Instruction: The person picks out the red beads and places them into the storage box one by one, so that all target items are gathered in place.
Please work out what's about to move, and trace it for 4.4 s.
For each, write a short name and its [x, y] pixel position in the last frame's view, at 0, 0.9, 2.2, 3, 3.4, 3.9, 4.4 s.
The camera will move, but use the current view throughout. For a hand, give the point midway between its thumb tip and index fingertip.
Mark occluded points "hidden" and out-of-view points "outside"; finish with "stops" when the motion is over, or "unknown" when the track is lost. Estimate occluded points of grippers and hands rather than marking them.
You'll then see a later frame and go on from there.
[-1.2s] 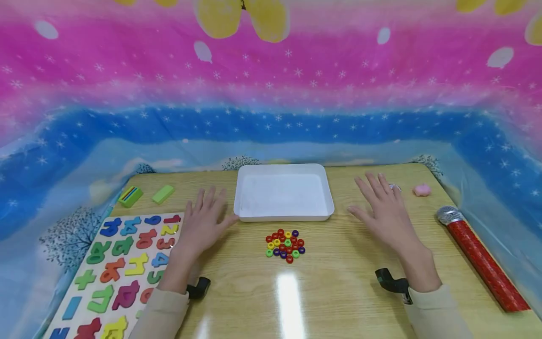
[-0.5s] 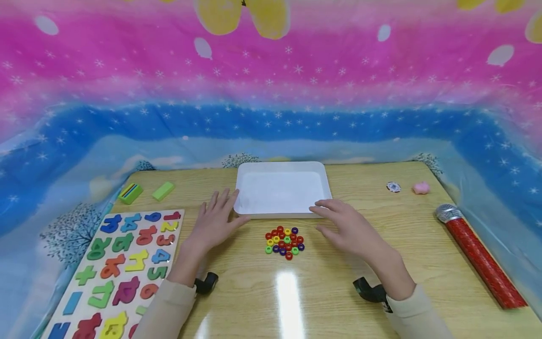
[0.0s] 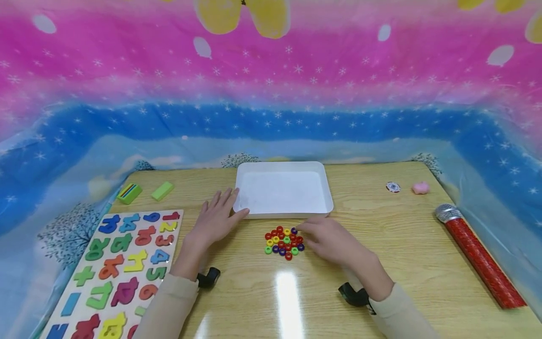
red bead: [299, 240] hidden [287, 205] [279, 198] stops
right hand: [301, 234] [297, 241] [287, 206] [280, 200] [283, 200] [292, 219] [294, 242]

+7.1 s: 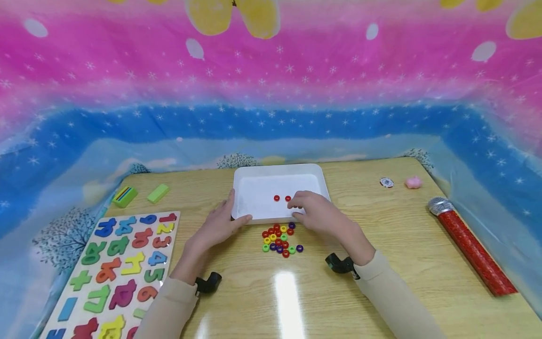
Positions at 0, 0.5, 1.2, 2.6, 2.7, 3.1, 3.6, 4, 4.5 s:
red bead: [290, 232] [290, 232] hidden [295, 197] stops
right hand: [291, 212] [292, 234] [292, 238] [296, 197] [295, 196] [288, 209] [284, 244] stops

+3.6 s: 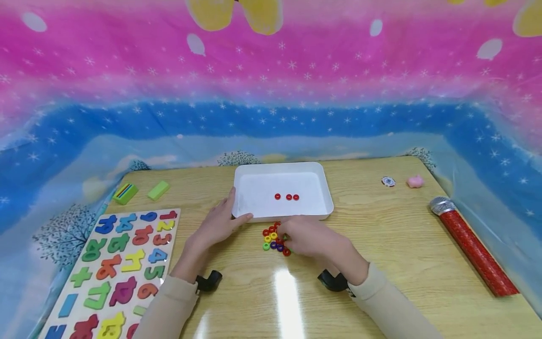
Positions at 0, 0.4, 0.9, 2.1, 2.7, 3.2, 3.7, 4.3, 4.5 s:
red bead: [279, 241] [279, 241] [279, 241] [279, 241] [279, 241] [279, 241] [293, 222] [307, 202] [310, 198]
right hand: [285, 243] [285, 244] [283, 241] [303, 194] [282, 230] [276, 242] [280, 241] [306, 203] [312, 200]

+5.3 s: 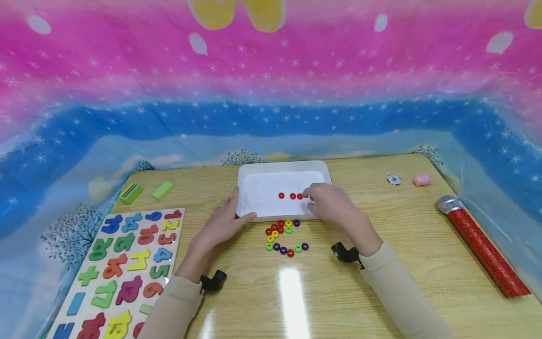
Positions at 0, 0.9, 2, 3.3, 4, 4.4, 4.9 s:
red bead: [290, 253] [289, 252] [293, 204] hidden [288, 201] stops
right hand: [307, 201] [290, 253] [292, 207] [283, 217] [282, 232] stops

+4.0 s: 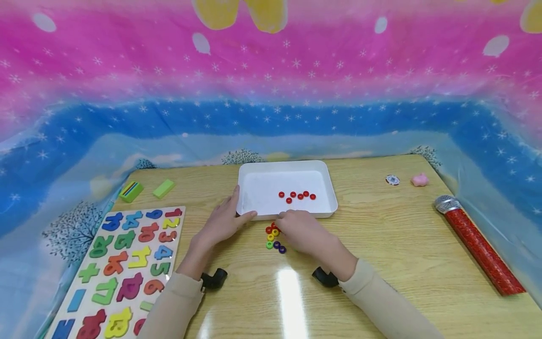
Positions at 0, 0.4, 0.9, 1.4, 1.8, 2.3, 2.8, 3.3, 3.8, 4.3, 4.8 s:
right hand: [282, 231] [281, 233] [281, 231] [284, 236] [283, 238] [284, 226] [297, 202] [298, 202] [278, 222] [273, 227] [277, 230]

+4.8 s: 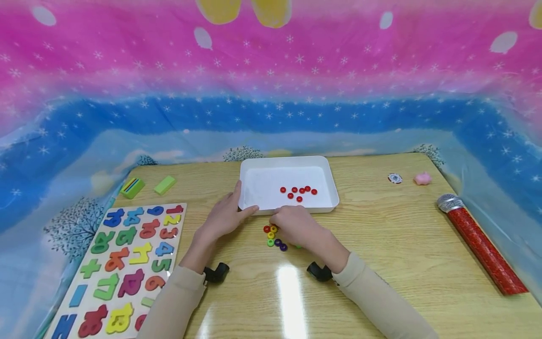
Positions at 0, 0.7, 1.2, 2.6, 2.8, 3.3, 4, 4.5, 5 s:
red bead: hidden hidden hidden hidden [296, 211] [311, 201] stops
right hand: [279, 228] [281, 229] [280, 230] [288, 228] [297, 212] [312, 197] [306, 205] [285, 218] [283, 225]

